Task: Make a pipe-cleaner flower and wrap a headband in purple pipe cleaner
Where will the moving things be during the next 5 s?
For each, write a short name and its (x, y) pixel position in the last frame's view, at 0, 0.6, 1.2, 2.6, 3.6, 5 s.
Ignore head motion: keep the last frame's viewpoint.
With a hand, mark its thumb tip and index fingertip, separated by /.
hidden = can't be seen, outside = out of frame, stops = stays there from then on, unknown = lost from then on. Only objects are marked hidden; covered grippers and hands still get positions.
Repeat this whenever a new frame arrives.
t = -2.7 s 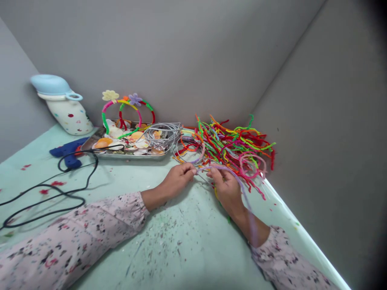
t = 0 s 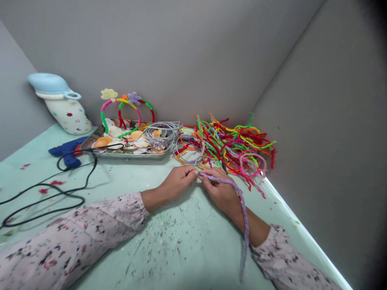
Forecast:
long purple pipe cleaner: (244, 208) (244, 208) (246, 211) (237, 218) (221, 223) (209, 234)

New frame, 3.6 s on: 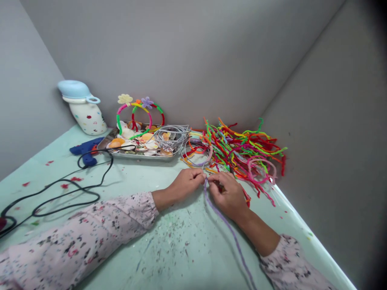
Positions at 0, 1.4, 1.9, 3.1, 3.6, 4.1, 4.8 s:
long purple pipe cleaner: (230, 228) (217, 238) (223, 243) (225, 238) stops
left hand: (206, 176)/(198, 184) (205, 178)/(199, 187) (205, 179)/(198, 187) (204, 176)/(197, 185) (204, 177)/(197, 185) (204, 172)/(199, 181) (205, 177)/(206, 177)

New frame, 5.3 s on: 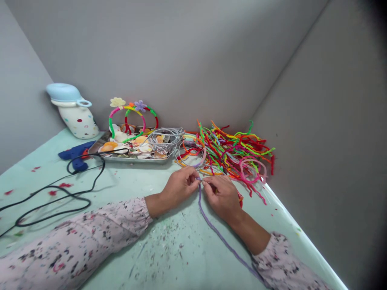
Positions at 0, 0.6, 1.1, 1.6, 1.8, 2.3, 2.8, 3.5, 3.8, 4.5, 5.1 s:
long purple pipe cleaner: (221, 238) (223, 235) (224, 236) (224, 236) (224, 237) (223, 236) (224, 234) (231, 230) (214, 170) (228, 168) (222, 189)
right hand: (205, 183)/(203, 184) (205, 186)/(202, 187) (206, 184)/(204, 185) (206, 184)/(203, 181) (206, 184)/(203, 183) (206, 185)/(203, 183) (206, 186)/(203, 184) (203, 184)/(200, 177) (202, 184)/(201, 175) (209, 180)/(216, 161) (206, 178)/(213, 164)

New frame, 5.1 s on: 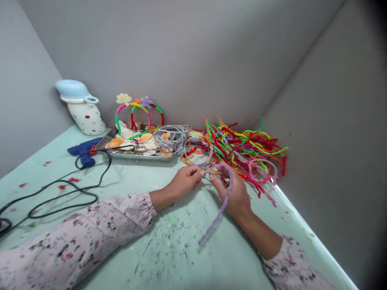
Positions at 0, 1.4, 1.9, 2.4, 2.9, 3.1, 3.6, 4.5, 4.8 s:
long purple pipe cleaner: (230, 189) (248, 205) (247, 204) (247, 206) (247, 209) (248, 212) (238, 221) (229, 229) (219, 236)
right hand: (212, 177)/(220, 163) (212, 182)/(206, 180) (212, 180)/(205, 176) (211, 180)/(204, 178) (212, 181)/(205, 176) (213, 182)/(204, 176) (211, 183)/(203, 178) (212, 185)/(203, 180) (211, 186)/(203, 183)

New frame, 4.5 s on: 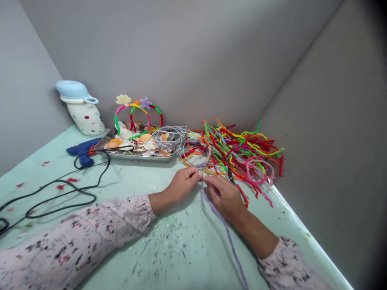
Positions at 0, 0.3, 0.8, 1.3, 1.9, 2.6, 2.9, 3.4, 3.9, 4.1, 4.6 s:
long purple pipe cleaner: (227, 228) (216, 235) (228, 233) (220, 238) (219, 233) (218, 231) (217, 232) (219, 230) stops
left hand: (202, 174)/(197, 182) (202, 174)/(195, 182) (202, 173)/(197, 182) (205, 178)/(204, 180) (205, 180)/(205, 180) stops
right hand: (210, 185)/(202, 180) (210, 186)/(201, 183) (210, 183)/(207, 178) (211, 182)/(208, 180) (211, 182)/(209, 181) stops

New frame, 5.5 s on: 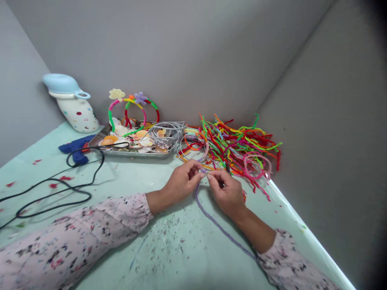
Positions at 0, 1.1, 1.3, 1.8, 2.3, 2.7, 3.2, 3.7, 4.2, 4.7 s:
long purple pipe cleaner: (216, 223) (218, 228) (218, 228) (217, 223) (218, 225) (225, 225) (236, 229) (238, 231) (214, 166) (229, 159)
left hand: (204, 174)/(204, 171) (203, 173)/(197, 180) (205, 174)/(197, 184) (201, 166)/(197, 180) stops
right hand: (210, 177)/(208, 176) (207, 180)/(205, 180) (207, 180)/(205, 181) (209, 180)/(205, 176) (209, 182)/(203, 177) (207, 181)/(204, 176) (208, 180)/(205, 177) (207, 180)/(203, 176) (207, 179)/(204, 169) (210, 176)/(215, 157)

